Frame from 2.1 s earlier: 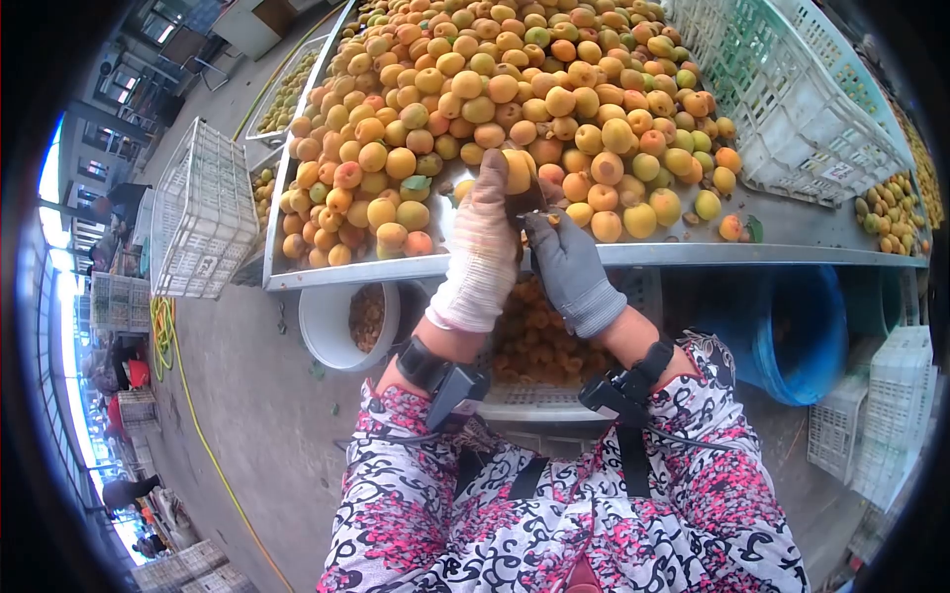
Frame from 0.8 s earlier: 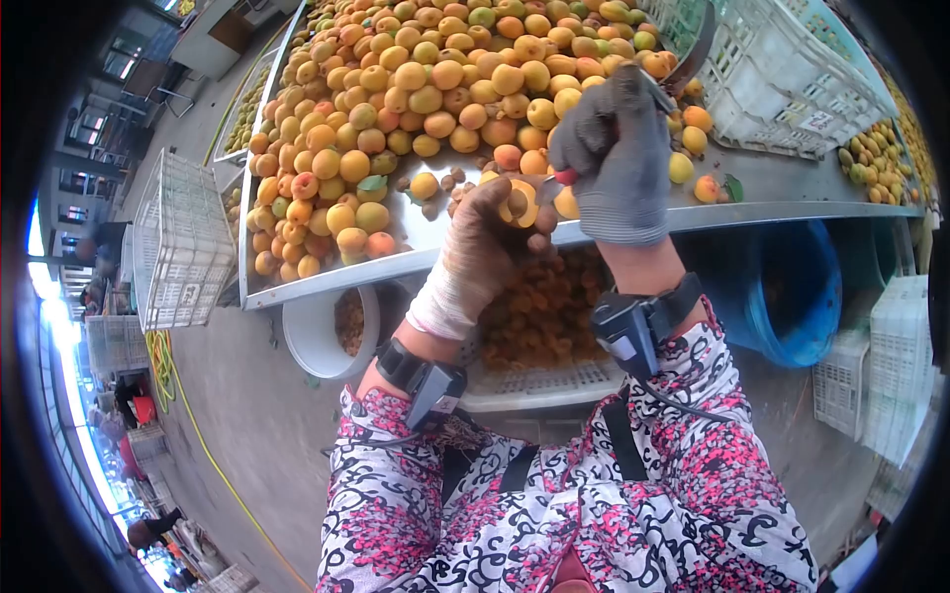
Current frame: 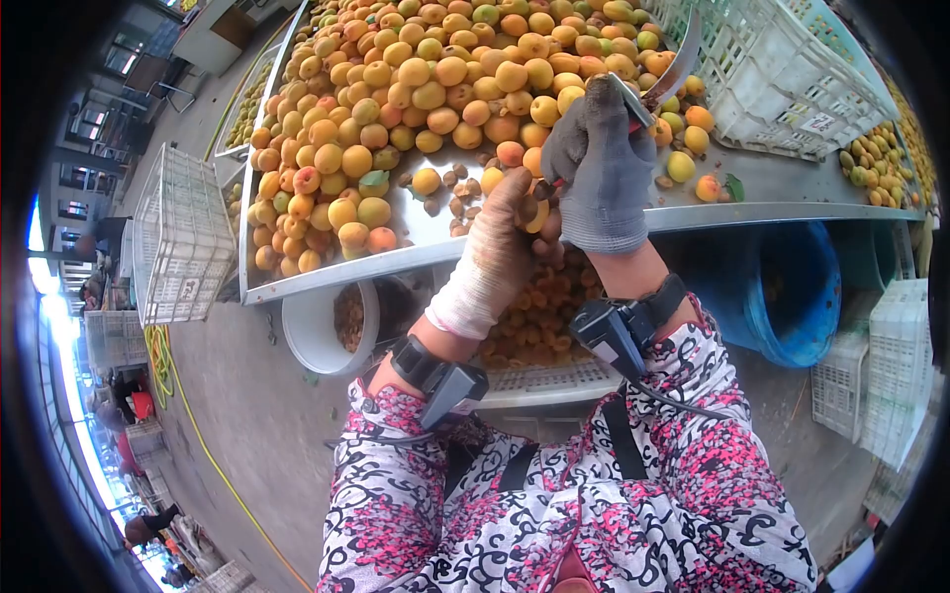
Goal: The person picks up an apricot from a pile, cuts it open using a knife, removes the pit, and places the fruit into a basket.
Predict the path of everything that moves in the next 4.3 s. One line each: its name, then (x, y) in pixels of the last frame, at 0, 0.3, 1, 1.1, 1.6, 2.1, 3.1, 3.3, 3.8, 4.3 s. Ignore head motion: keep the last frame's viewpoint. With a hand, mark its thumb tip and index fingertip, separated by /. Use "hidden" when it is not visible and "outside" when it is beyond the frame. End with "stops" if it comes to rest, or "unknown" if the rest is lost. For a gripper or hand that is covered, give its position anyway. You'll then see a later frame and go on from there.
curved knife with red handle: (632, 102) (594, 144) (623, 109) (626, 111) (633, 104) (591, 116) (520, 165) (520, 168) (513, 173) (508, 164)
yellow-orange apricot: (533, 212) hidden hidden hidden (530, 256) hidden hidden hidden hidden hidden
small orange apricot: (426, 181) (426, 181) (426, 181) (426, 181) (426, 181) (426, 181) (465, 179) stops
left hand: (524, 168)/(549, 189) (525, 162)/(546, 177) (497, 180)/(475, 159) (505, 194)/(481, 170) (530, 266)/(531, 223) (432, 187)/(420, 158) (473, 190)/(500, 160) (472, 183)/(497, 166) (468, 180)/(493, 180) (475, 180)/(484, 184)
right hand: (597, 78)/(583, 109) (516, 129)/(531, 144) (583, 100)/(579, 99) (588, 99)/(583, 100) (601, 101)/(594, 103) (570, 115)/(558, 117) (514, 173)/(501, 183) (512, 173)/(500, 183) (504, 179)/(497, 190) (493, 174)/(506, 180)

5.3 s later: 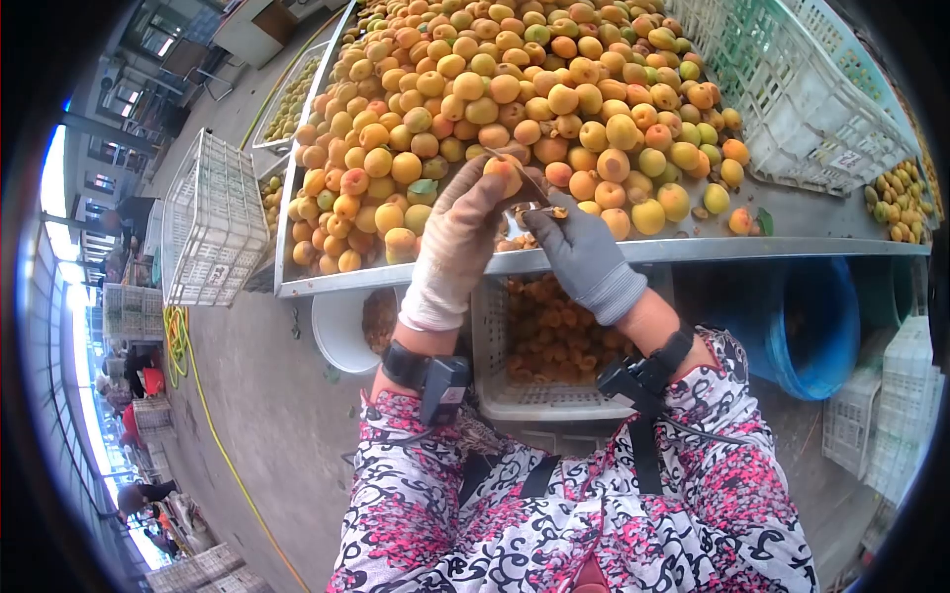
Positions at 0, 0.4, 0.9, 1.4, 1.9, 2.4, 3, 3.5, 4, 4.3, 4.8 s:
curved knife with red handle: (546, 209) (554, 201) (553, 196) (559, 205) (542, 214) (558, 208) (608, 166) (655, 146) (700, 144) (706, 146) (606, 160)
small orange apricot: (502, 176) (514, 162) (517, 163) (515, 161) (520, 176) (529, 164) (535, 203) (553, 213) (601, 241) (592, 249) (559, 204)
left hand: (500, 177)/(521, 158) (520, 162)/(523, 139) (514, 159)/(530, 142) (507, 152)/(524, 152) (511, 155)/(528, 160) (511, 156)/(531, 161) (524, 189)/(557, 181) (542, 189)/(579, 195) (601, 216)/(628, 232) (593, 217)/(610, 244) (543, 169)/(573, 181)
right hand: (527, 216)/(530, 209) (536, 208)/(538, 203) (536, 203)/(540, 186) (540, 211)/(541, 202) (525, 218)/(524, 197) (538, 207)/(524, 219) (575, 191)/(577, 185) (616, 154)/(603, 163) (668, 122)/(654, 137) (677, 124)/(663, 159) (598, 158)/(586, 145)

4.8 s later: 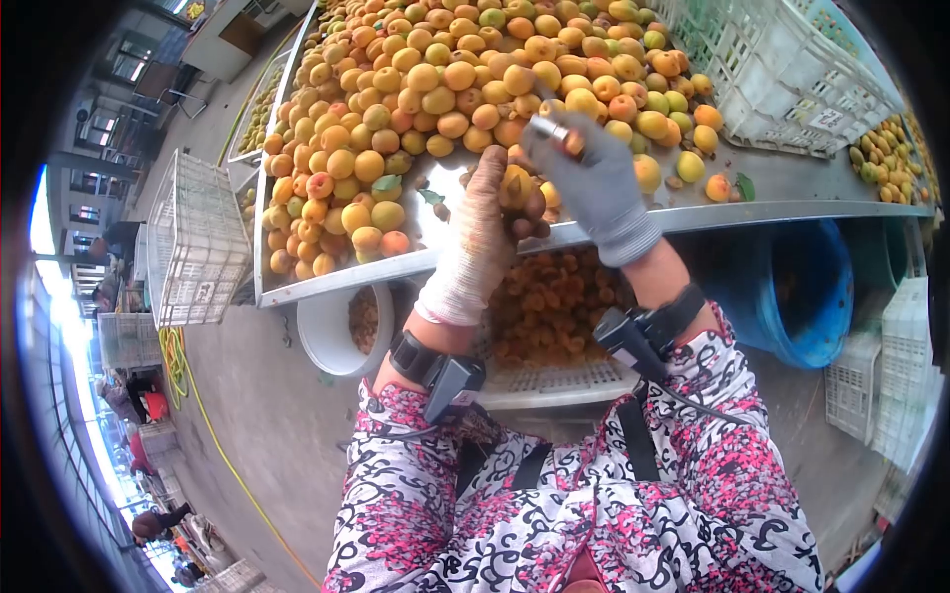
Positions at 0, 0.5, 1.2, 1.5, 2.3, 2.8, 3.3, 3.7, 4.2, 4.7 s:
curved knife with red handle: (555, 133) (511, 182) (569, 114) (572, 120) (564, 133) (549, 149) (544, 162) (521, 202) (514, 199) (511, 194)
small orange apricot: (515, 185) (513, 224) (510, 281) (508, 305) hidden hidden hidden hidden hidden hidden
yellow-green apricot: (387, 216) (387, 216) (387, 216) (387, 216) (421, 180) (497, 177) (455, 168) (451, 170) (478, 157) (463, 144)
left hand: (493, 150)/(528, 160) (481, 166)/(507, 163) (512, 248)/(521, 237) (497, 258)/(505, 228) (422, 181)/(414, 165) (490, 184)/(502, 148) (465, 177)/(474, 146) (445, 175)/(462, 140) (454, 150)/(480, 131) (432, 138)/(473, 129)
right hand: (545, 132)/(534, 121) (498, 202)/(510, 176) (547, 122)/(542, 122) (555, 122)/(550, 131) (550, 138)/(541, 147) (526, 164)/(520, 161) (520, 175)/(520, 162) (501, 209)/(505, 198) (492, 202)/(498, 198) (488, 202)/(493, 202)

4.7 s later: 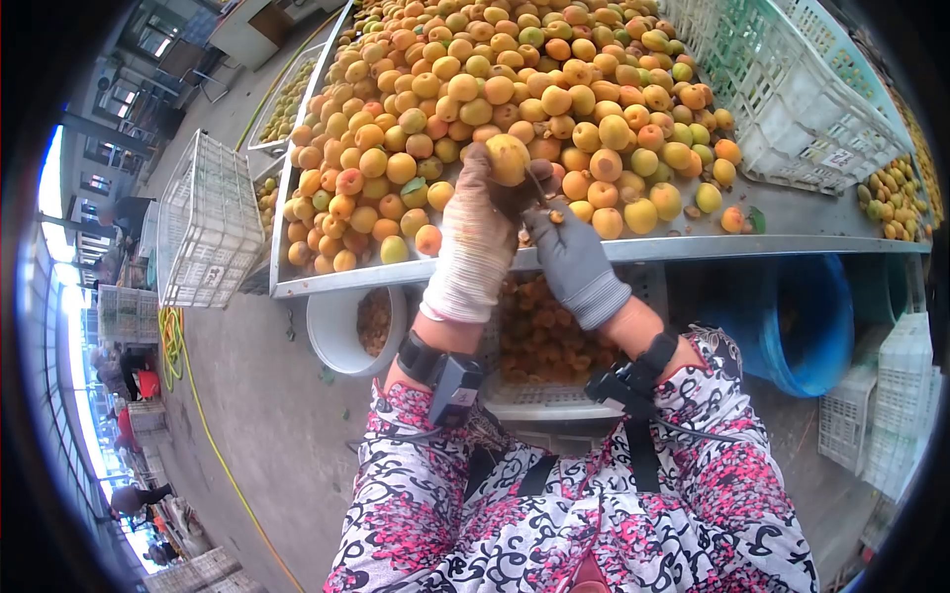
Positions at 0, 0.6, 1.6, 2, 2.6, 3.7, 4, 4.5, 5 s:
curved knife with red handle: (546, 211) (562, 205) (559, 207) (557, 211) (598, 164) (582, 190) (639, 149) (696, 147) (701, 148)
yellow-green apricot: (506, 159) (520, 165) (531, 177) (529, 183) (556, 200) (506, 192) (522, 210) (588, 232) (581, 240)
left hand: (480, 149)/(517, 145) (516, 158)/(521, 147) (519, 150)/(529, 165) (523, 153)/(536, 172) (564, 202)/(545, 163) (481, 163)/(536, 170) (498, 172)/(545, 179) (568, 193)/(594, 197) (566, 198)/(589, 205)
right hand: (526, 217)/(528, 217) (542, 209)/(536, 204) (542, 214)/(549, 209) (538, 215)/(538, 211) (577, 173)/(567, 195) (564, 199)/(559, 224) (605, 158)/(594, 180) (670, 122)/(649, 152) (685, 121)/(663, 167)

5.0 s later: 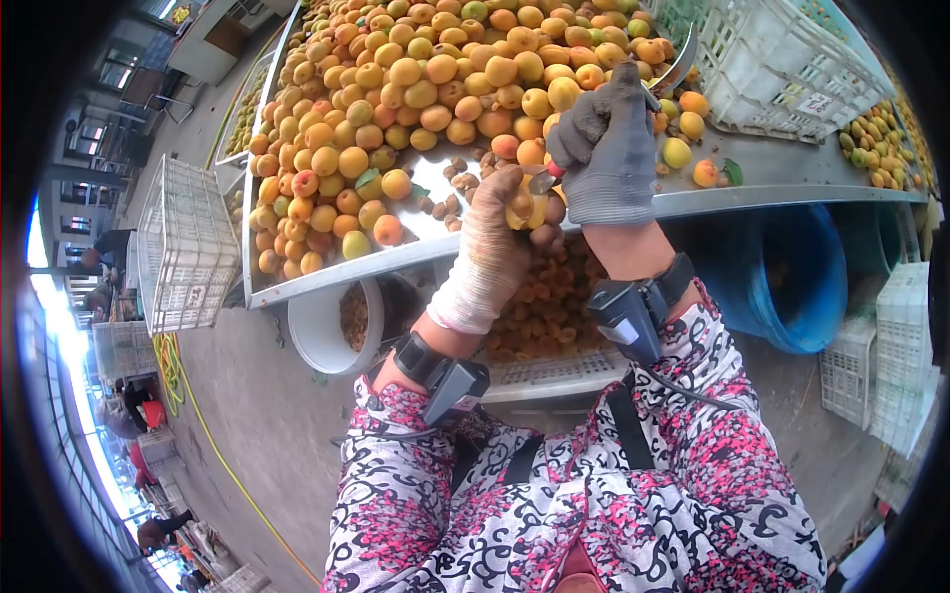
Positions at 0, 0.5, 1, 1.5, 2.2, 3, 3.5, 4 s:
curved knife with red handle: (647, 93) (639, 84) (482, 159) (536, 105) (531, 129) (500, 160) (490, 172) (529, 132)
yellow-green apricot: (524, 209) (514, 196) (508, 217) (502, 239) hidden hidden hidden hidden
yellow-orange apricot: (395, 184) (395, 184) (395, 184) (395, 184) (421, 163) (453, 182) (454, 195) (446, 170)
left hand: (507, 167)/(536, 171) (503, 159)/(528, 166) (449, 158)/(474, 158) (500, 243)/(512, 207) (432, 178)/(418, 143) (477, 198)/(480, 162) (469, 203)/(472, 183) (464, 183)/(459, 139)
right hand: (625, 66)/(606, 119) (613, 63)/(594, 120) (460, 185)/(478, 172) (518, 113)/(516, 119) (517, 134)/(512, 152) (493, 163)/(487, 179) (473, 184)/(493, 186) (515, 135)/(516, 149)

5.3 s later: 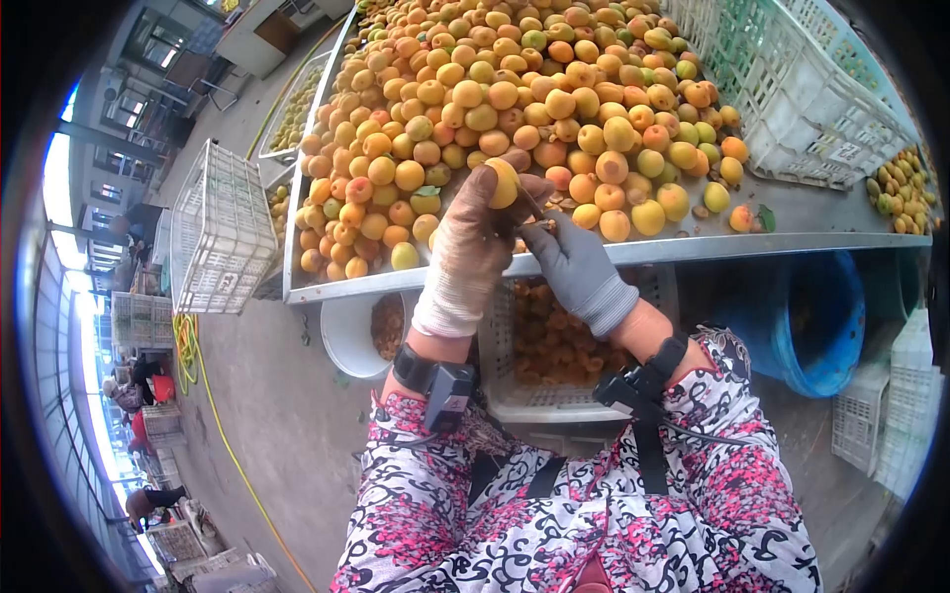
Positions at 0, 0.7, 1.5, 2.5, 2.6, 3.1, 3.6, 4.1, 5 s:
curved knife with red handle: (542, 221) (556, 197) (547, 209) (582, 170) (587, 168) (595, 173) (571, 196) (697, 144) (716, 129)
yellow-orange apricot: (499, 182) (508, 167) (515, 167) (562, 208) (566, 209) (531, 206) (500, 204) (596, 239) (556, 211)
left hand: (484, 174)/(514, 159) (518, 172)/(523, 142) (483, 150)/(523, 156) (566, 223)/(558, 173) (569, 221)/(562, 172) (566, 187)/(561, 175) (474, 173)/(528, 183) (578, 210)/(603, 215) (562, 200)/(579, 197)
right hand: (523, 227)/(532, 223) (538, 207)/(545, 210) (527, 216)/(535, 186) (567, 174)/(560, 184) (566, 179)/(555, 192) (570, 167)/(567, 174) (544, 213)/(553, 214) (662, 121)/(649, 141) (703, 106)/(680, 150)

